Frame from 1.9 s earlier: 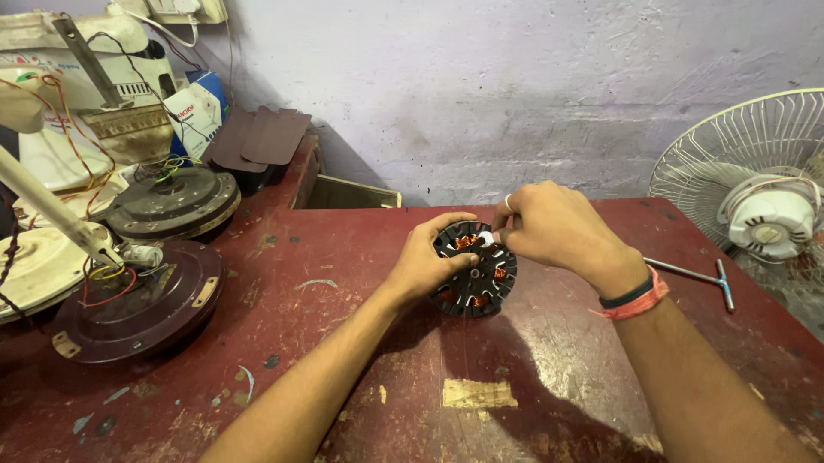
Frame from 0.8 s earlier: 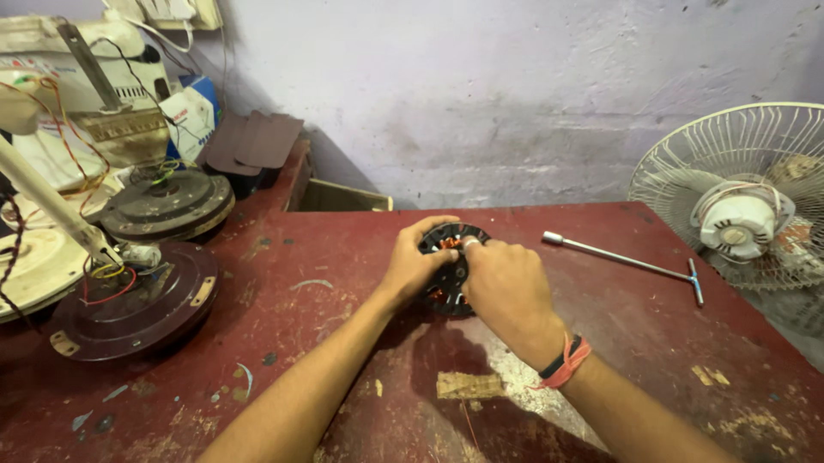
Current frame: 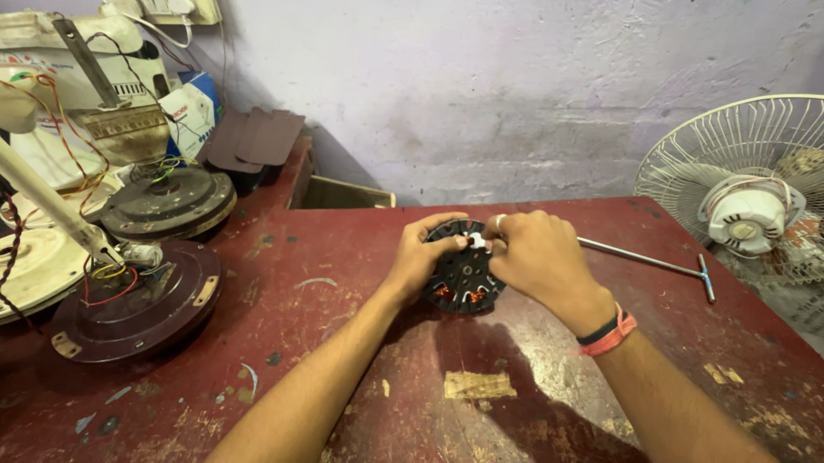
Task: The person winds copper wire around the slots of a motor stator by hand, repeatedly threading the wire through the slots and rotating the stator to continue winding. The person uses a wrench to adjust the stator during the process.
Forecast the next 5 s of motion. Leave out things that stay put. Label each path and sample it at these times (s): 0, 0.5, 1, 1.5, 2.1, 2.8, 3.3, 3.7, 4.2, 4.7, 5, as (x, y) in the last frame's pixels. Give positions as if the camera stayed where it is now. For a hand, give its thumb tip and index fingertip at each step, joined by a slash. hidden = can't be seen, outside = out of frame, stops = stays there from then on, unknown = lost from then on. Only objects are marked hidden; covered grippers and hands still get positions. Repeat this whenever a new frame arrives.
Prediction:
small open-end wrench: (484, 242) (472, 245) (526, 228) (523, 260) hidden hidden hidden hidden (569, 261) stops
strand of copper wire: (475, 407) (475, 407) hidden hidden (486, 272) (514, 334) (521, 249) (514, 264) (486, 277) (459, 326) (448, 308)
left hand: (463, 242)/(467, 220) (453, 245)/(465, 222) (455, 225)/(462, 221) (465, 239)/(460, 222) (442, 236)/(455, 210) (450, 253)/(465, 243) (465, 244)/(465, 238) (457, 237)/(448, 228) (455, 234)/(452, 229) (453, 233)/(449, 216) (455, 238)/(449, 217)
right hand: (500, 244)/(489, 237) (489, 250)/(491, 243) (528, 233)/(526, 221) (522, 260)/(524, 257) (488, 263)/(490, 275) (503, 262)/(495, 263) (518, 248)/(524, 240) (510, 269)/(497, 242) (477, 283)/(478, 278) (458, 301)/(466, 286) (443, 321)/(430, 306)

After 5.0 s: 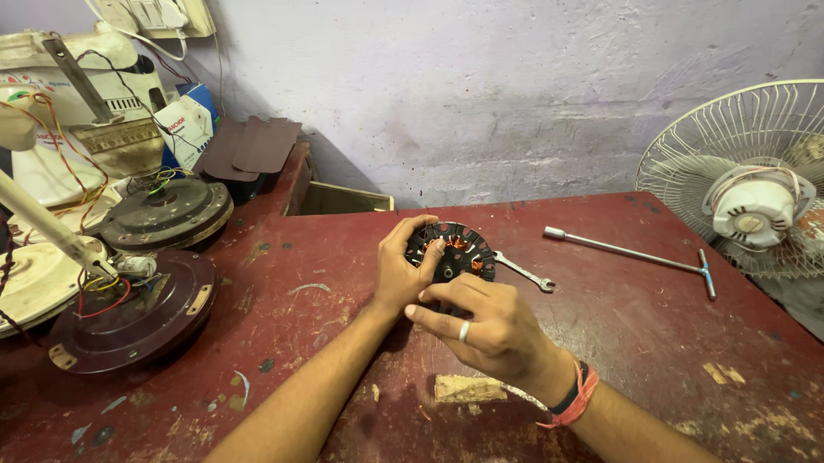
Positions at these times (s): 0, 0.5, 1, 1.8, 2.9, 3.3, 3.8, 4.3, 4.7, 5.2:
black motor stator with copper coils: (449, 268) (445, 270) (450, 267) (449, 271) (444, 271) (445, 270) (441, 274) (429, 285) stops
small open-end wrench: (524, 271) (524, 271) (524, 271) (524, 271) (517, 265) (515, 268) (514, 254) (498, 235) (468, 269) (451, 269)
strand of copper wire: (416, 315) (491, 308) (441, 283) (434, 314) (395, 350) stops
left hand: (440, 240)/(434, 219) (423, 238)/(445, 232) (423, 236)/(443, 238) (448, 243)/(450, 244) (442, 238)/(439, 228) (436, 218)/(446, 223) (435, 218)/(438, 232) (434, 232)/(436, 236) (437, 228)/(462, 245) (442, 228)/(465, 245)
right hand: (423, 326)/(408, 312) (469, 272)/(466, 260) (436, 306)/(432, 296) (416, 398)/(393, 384) (515, 266)/(527, 248) (520, 276)/(520, 264) (519, 263)/(525, 258) (500, 238)/(501, 234) (476, 269)/(473, 264) (472, 269)/(471, 265)

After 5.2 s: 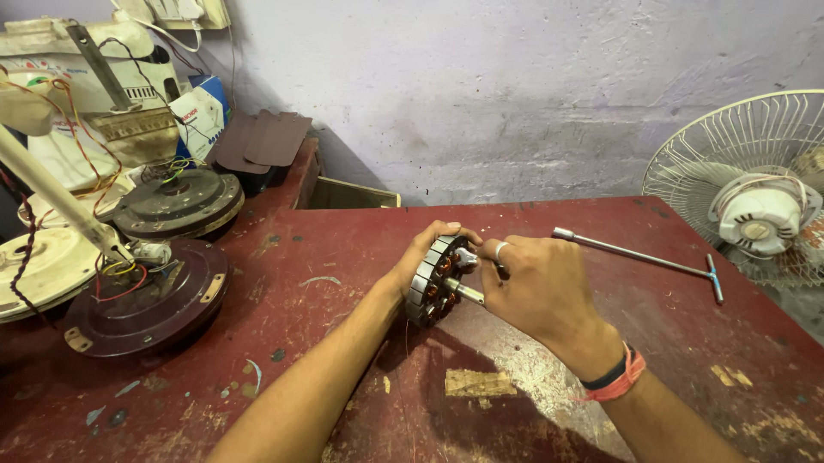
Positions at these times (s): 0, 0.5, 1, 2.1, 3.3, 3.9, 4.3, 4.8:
black motor stator with copper coils: (436, 279) (437, 279) (438, 279) (438, 280) (452, 274) (465, 267) (475, 267) (474, 264)
small open-end wrench: (476, 260) (470, 259) (460, 263) (463, 261) (542, 243) (528, 264) (529, 268) (531, 273)
strand of copper wire: (407, 340) (407, 340) (407, 340) (407, 340) (407, 340) (407, 340) (407, 340) (476, 285)
left hand: (456, 223)/(478, 241) (456, 224)/(478, 240) (448, 222)/(469, 238) (449, 224)/(471, 240) (437, 215)/(441, 238) (445, 222)/(453, 221) (445, 252)/(467, 220) (447, 252)/(476, 243)
right hand: (488, 263)/(487, 259) (492, 255)/(479, 253) (484, 276)/(468, 271) (484, 265)/(478, 258) (540, 242)/(541, 238) (521, 265)/(526, 261) (523, 264)/(525, 249) (483, 296)/(485, 294)

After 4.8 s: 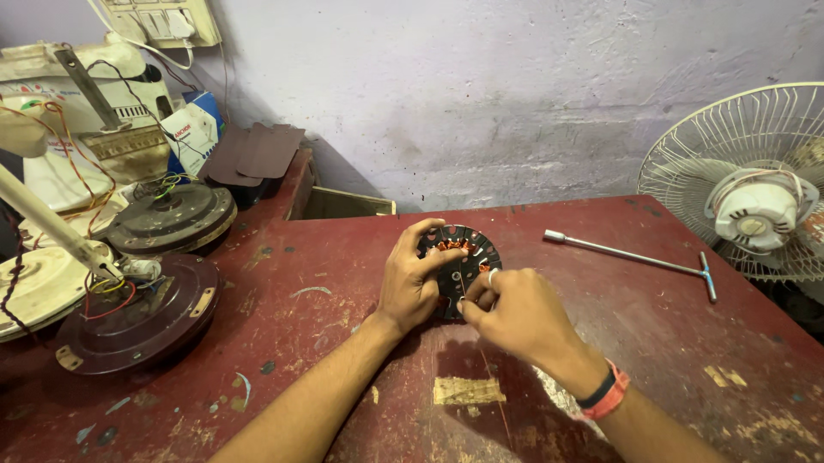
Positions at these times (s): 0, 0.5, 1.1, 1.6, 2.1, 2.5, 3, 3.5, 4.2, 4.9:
small open-end wrench: (523, 287) (532, 302) stops
strand of copper wire: (462, 293) (470, 309) (507, 240) (478, 292) (466, 307) (445, 300) (438, 326) (472, 300) (455, 300) (470, 268)
left hand: (433, 260)/(462, 251) (433, 273)/(460, 254) (455, 255)/(450, 247) (447, 246)/(440, 241) (444, 244)/(444, 230) (441, 244)/(436, 220) (434, 245)/(439, 227) (424, 241)/(442, 240) (425, 242)/(442, 229) (426, 239)/(444, 242)
right hand: (469, 304)/(472, 302) (470, 333)/(475, 329) (503, 248)/(510, 237) (482, 285)/(478, 278) (459, 286)/(457, 258) (450, 307)/(442, 290) (443, 323)/(438, 314) (466, 279)/(466, 268) (451, 293)/(450, 285) (467, 273)/(470, 267)

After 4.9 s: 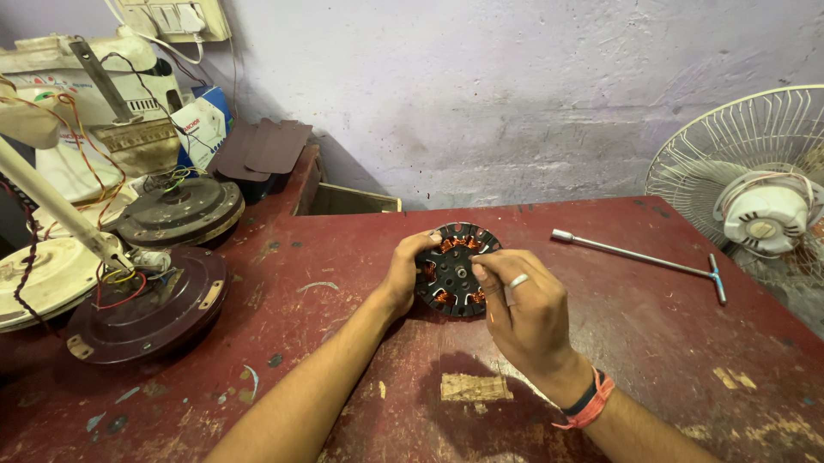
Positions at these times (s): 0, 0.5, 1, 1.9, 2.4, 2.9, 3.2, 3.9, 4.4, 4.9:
small open-end wrench: (539, 288) (539, 288) (539, 288) (539, 288) (539, 288) (539, 288) (539, 288) (539, 288) (520, 275) (522, 274)
strand of copper wire: (476, 264) (475, 262) (478, 260) (455, 320) (451, 306) (456, 287) (443, 308) (467, 316) stops
left hand: (433, 235)/(450, 238) (436, 234)/(458, 241) (443, 237)/(460, 244) (435, 237)/(458, 246) (456, 243)/(456, 231) (457, 243)/(455, 232) (457, 244)/(456, 233) (460, 237)/(457, 232) (455, 239)/(448, 234) (449, 235)/(453, 230)
right hand: (475, 267)/(477, 262) (475, 266)/(478, 260) (478, 265)/(481, 257) (449, 295)/(450, 287) (447, 298)/(448, 291) (443, 342)/(422, 328) (405, 422)/(390, 409) (542, 234)/(537, 231) (517, 273)/(521, 257) (520, 287)/(522, 275)

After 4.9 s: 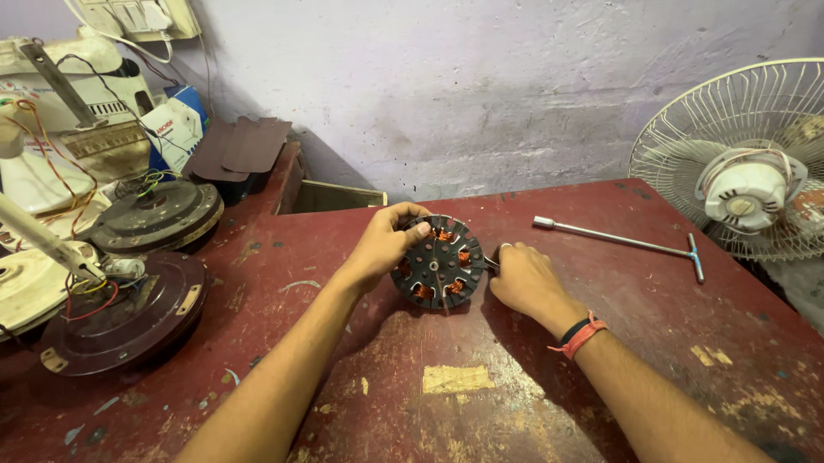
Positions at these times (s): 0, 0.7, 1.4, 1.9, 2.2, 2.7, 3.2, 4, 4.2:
black motor stator with copper coils: (436, 262) (413, 267) (411, 274) (426, 284) (412, 282) (437, 274) stops
small open-end wrench: (494, 265) (481, 242) (451, 263) (462, 279) (448, 277) (479, 254) (501, 252) (509, 273) (512, 281)
strand of copper wire: (445, 306) (445, 306) (445, 306) (445, 306) (445, 306) (445, 306) (445, 306) (449, 333) (449, 332)
left hand: (428, 228)/(432, 222) (409, 216)/(422, 222) (416, 225)/(448, 228) (449, 245)/(470, 247) (430, 228)/(451, 233) (430, 216)/(437, 233) (411, 229)/(399, 226) (436, 240)/(428, 226) (432, 241)/(431, 218)
right hand: (502, 277)/(504, 264) (475, 242)/(475, 233) (458, 265)/(456, 261) (478, 281)/(465, 269) (463, 277)/(449, 270) (480, 252)/(477, 250) (502, 249)/(504, 250) (449, 265)/(463, 274) (432, 289)/(444, 288)

